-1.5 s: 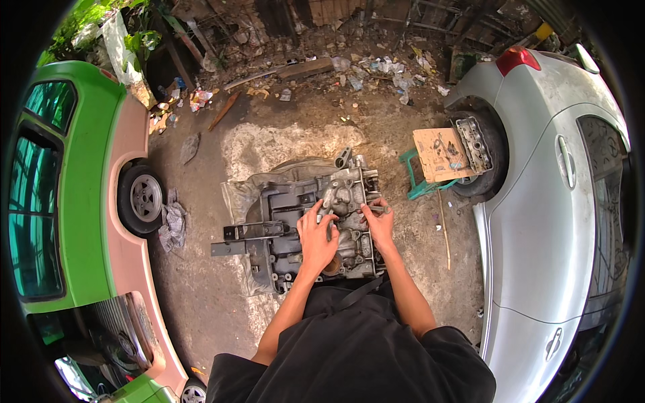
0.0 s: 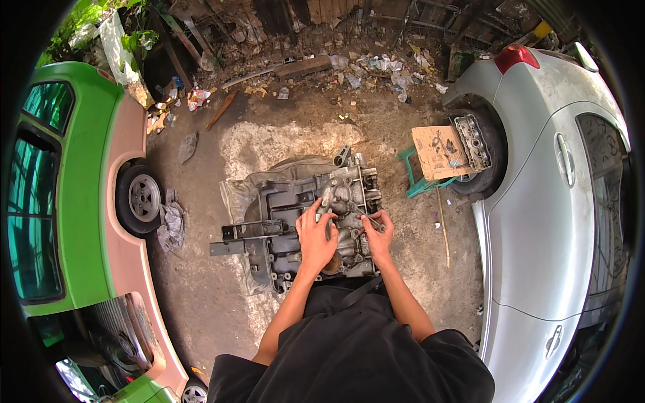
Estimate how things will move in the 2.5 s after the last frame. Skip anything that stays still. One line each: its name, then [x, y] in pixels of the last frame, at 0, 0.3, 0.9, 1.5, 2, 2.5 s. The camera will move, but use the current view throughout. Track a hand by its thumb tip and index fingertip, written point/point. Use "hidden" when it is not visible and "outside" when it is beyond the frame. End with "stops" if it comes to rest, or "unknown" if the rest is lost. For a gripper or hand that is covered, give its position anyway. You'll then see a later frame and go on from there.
small metal hand tool: [374, 223] [371, 223] [352, 195] [371, 205] [358, 207] [376, 208]
right hand: [364, 215]/[368, 220] [362, 215]/[365, 222] [345, 193]/[351, 192] [362, 201]/[365, 198] [350, 209]/[357, 199] [364, 204]/[364, 205]

